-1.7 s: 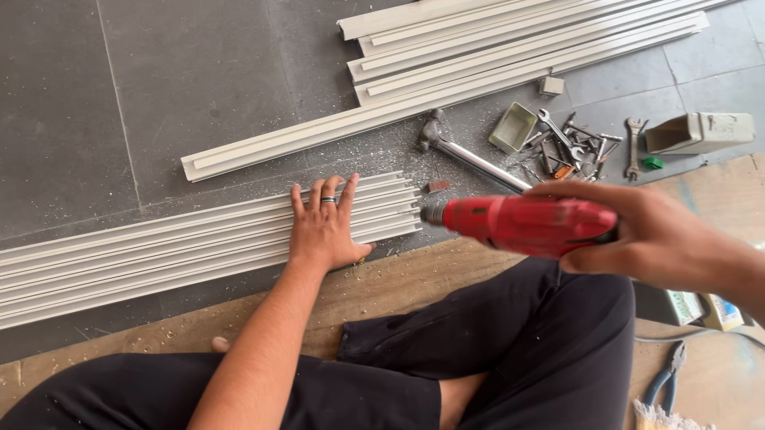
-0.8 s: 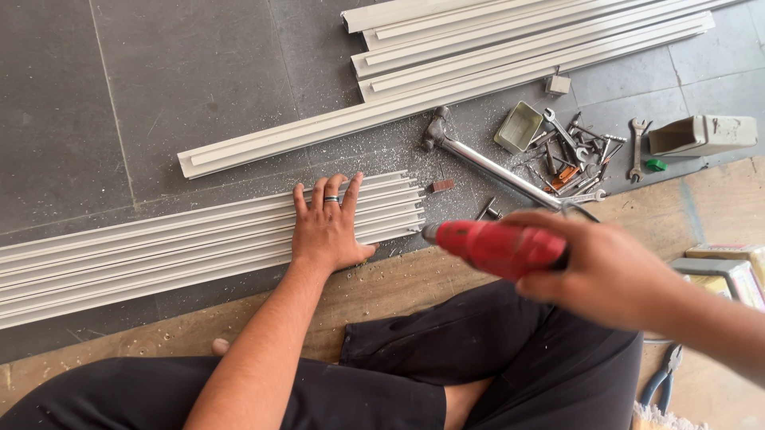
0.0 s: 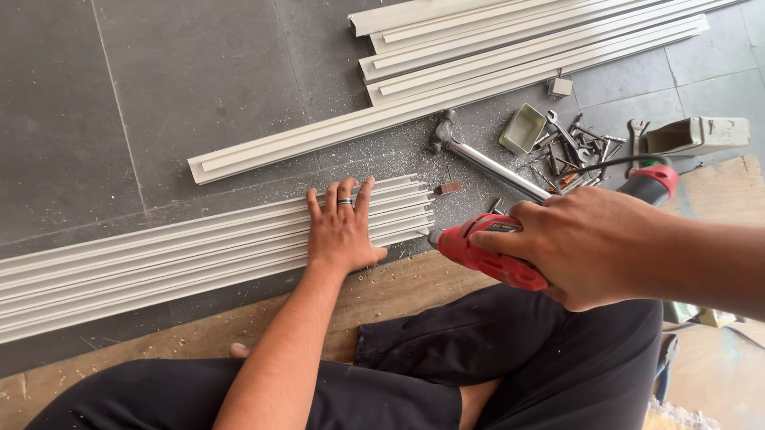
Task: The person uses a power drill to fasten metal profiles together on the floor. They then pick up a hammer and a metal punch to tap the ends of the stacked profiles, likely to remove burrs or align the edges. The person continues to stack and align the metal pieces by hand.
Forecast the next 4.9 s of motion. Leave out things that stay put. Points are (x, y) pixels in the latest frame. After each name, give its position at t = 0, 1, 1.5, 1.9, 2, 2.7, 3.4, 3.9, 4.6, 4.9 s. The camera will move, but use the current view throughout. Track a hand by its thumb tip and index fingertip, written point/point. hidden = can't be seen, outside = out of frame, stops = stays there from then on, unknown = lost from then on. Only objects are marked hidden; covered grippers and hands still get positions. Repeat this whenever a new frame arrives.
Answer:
red power drill: (502, 251) (520, 217) (506, 223) (504, 231) (502, 226) (495, 224) (509, 209) (489, 219) (482, 211) (476, 214)
right hand: (553, 282)/(474, 234) (562, 255)/(511, 190) (541, 256)/(498, 195) (545, 250)/(489, 205) (554, 245)/(475, 210) (540, 240)/(468, 212) (540, 242)/(500, 184) (543, 236)/(468, 209) (538, 221)/(460, 208) (527, 229)/(446, 213)

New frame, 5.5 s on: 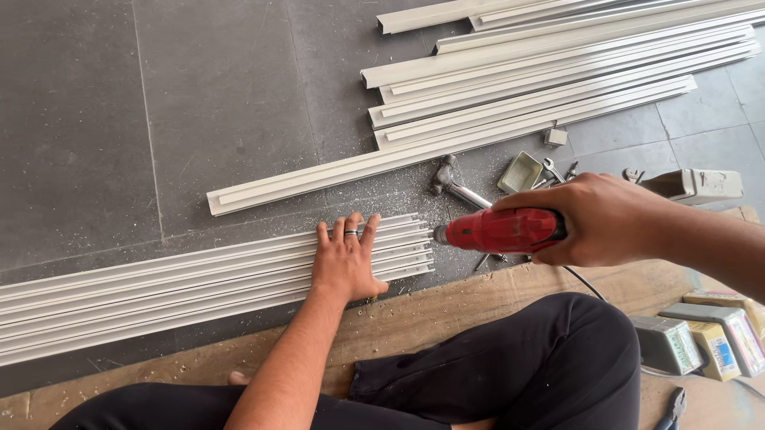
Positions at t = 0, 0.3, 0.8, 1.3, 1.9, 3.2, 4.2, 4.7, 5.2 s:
red power drill: (502, 229) (496, 227) (490, 239) (461, 228) (497, 220) (466, 225) (481, 206) (476, 203) (469, 219)
right hand: (533, 261)/(492, 205) (531, 258)/(488, 205) (539, 267)/(466, 235) (509, 237)/(447, 234) (531, 250)/(485, 199) (510, 237)/(442, 225) (512, 232)/(468, 181) (507, 233)/(464, 182) (509, 238)/(444, 208)

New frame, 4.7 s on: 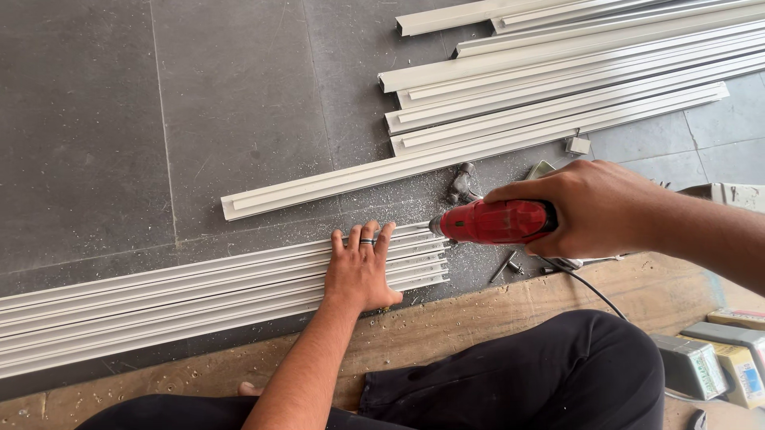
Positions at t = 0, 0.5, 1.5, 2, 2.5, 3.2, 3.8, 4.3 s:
red power drill: (494, 221) (486, 238) (555, 220) (685, 403) outside hidden hidden hidden
bundle of white metal profiles: (224, 295) (224, 295) (224, 295) (224, 295) (224, 295) (224, 295) (221, 292) (57, 327)
left hand: (393, 302)/(385, 224) (394, 302)/(384, 225) (396, 301)/(383, 222) (380, 305)/(374, 217) (364, 298)/(368, 218) (365, 299)/(370, 221) (363, 302)/(367, 220) (294, 318)/(300, 226)
right hand: (526, 254)/(482, 199) (528, 260)/(460, 226) (610, 254)/(541, 203) (650, 422)/(682, 403) (629, 416)/(655, 403) (459, 236)/(455, 193) (431, 296)/(422, 217) (358, 298)/(339, 221)

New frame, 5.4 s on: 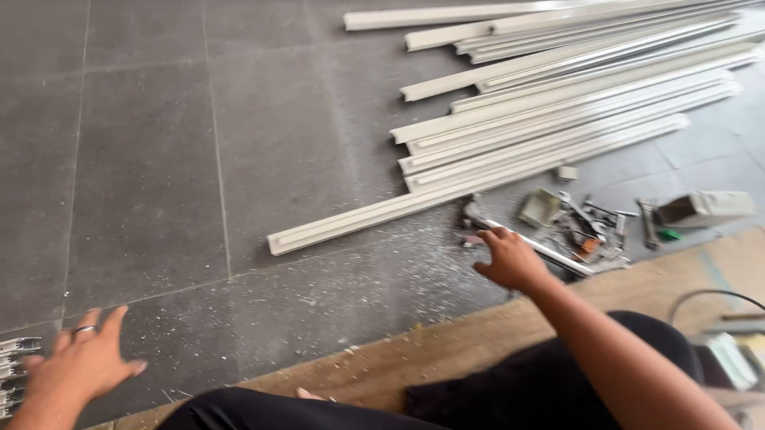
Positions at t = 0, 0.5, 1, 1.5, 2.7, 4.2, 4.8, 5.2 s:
bundle of white metal profiles: (14, 373) (24, 367) (36, 360) (49, 353) outside (5, 173) stops
white metal profile: (478, 183) (477, 186) (487, 189) (454, 197) (301, 276) stops
white metal profile: (574, 140) (574, 140) (574, 140) (574, 140) (574, 140) (476, 167) (305, 251) (311, 242)
white metal profile: (571, 130) (571, 130) (571, 130) (571, 130) (571, 130) (571, 130) (571, 130) (528, 139)
left hand: (137, 366)/(111, 308) (344, 283)/(322, 240) (356, 243)/(340, 216) (313, 247)/(310, 243) outside (297, 245)/(296, 228) (304, 300)/(288, 251) (304, 276)/(271, 243)
right hand: (472, 267)/(476, 231) (488, 249)/(493, 227) (457, 238)/(465, 208) (463, 239)/(466, 214) (404, 239)/(399, 205) (337, 214)/(337, 206) (390, 195)/(393, 188) (427, 171)/(425, 167)

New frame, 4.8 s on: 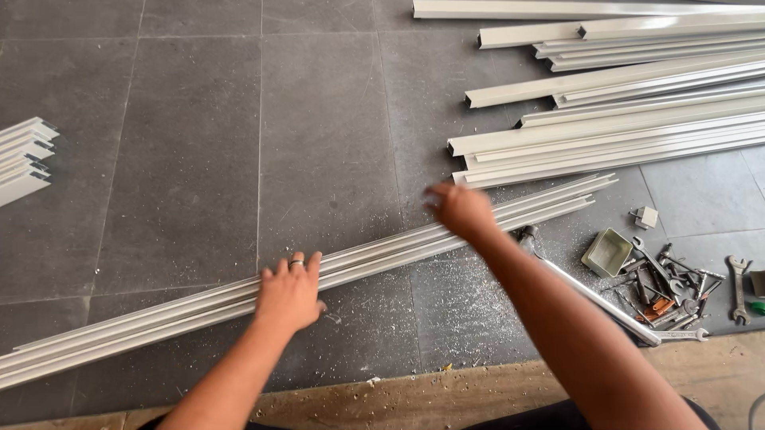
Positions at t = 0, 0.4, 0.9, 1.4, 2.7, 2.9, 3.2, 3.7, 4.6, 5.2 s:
white metal profile: (329, 263) (377, 251) stops
white metal profile: (610, 156) (595, 159) (468, 176) (427, 197) (377, 238) stops
white metal profile: (616, 140) (616, 140) (616, 140) (616, 140) (525, 169) (508, 178) (411, 213) (399, 218) stops
white metal profile: (607, 125) (607, 125) (607, 125) (607, 125) (607, 125) (607, 125) (607, 125) (627, 107) (415, 205) (432, 191)
left hand: (322, 308)/(313, 254) (325, 286)/(296, 245) (317, 251)/(309, 225) (339, 210)/(331, 181) (296, 248)/(282, 218) (249, 244)/(251, 231) (296, 244)/(279, 222) (300, 245)/(287, 246) (295, 238)/(279, 219) (422, 273)/(406, 191)
right hand: (428, 207)/(432, 199) (472, 184)/(471, 178) (402, 203)/(394, 181) (413, 203)/(416, 184) (347, 209)/(347, 192) (432, 202)/(434, 182) (350, 218)/(351, 209) (500, 150)/(485, 133) (411, 179)/(426, 176) (548, 262)/(555, 241)

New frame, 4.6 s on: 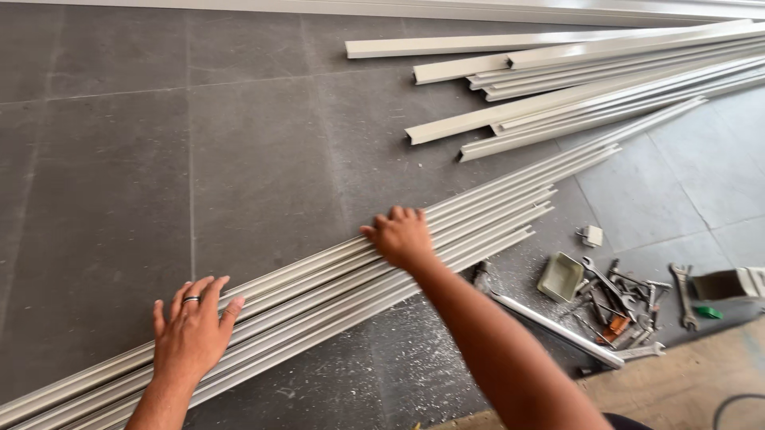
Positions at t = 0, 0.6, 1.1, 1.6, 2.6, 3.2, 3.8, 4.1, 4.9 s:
white metal profile: (371, 247) (421, 230) stops
steel ball-peen hammer: (552, 326) (552, 326) (597, 316) (650, 262) (647, 367) (684, 315) (708, 371) (660, 388) (724, 411)
small olive-green tray: (561, 277) (561, 277) (561, 277) (653, 246) (686, 267) stops
pile of wrenches and drill bits: (619, 307) (619, 307) (619, 307) (671, 307) (689, 312) (699, 311) (675, 311) stops
left hand: (241, 301)/(223, 280) (380, 326)/(358, 241) (383, 312)/(371, 235) (384, 310)/(371, 234) (381, 311)/(369, 235) (381, 314)/(370, 237) (380, 313)/(370, 237) (380, 313)/(368, 237) (401, 278)/(377, 240)
right hand: (362, 229)/(378, 222) (503, 302)/(509, 279) (516, 301)/(530, 294) (608, 255)/(621, 265) (576, 379)/(560, 365) (611, 321)/(595, 311) (649, 359)/(640, 354) (612, 386)/(619, 366) (484, 204)/(498, 179)

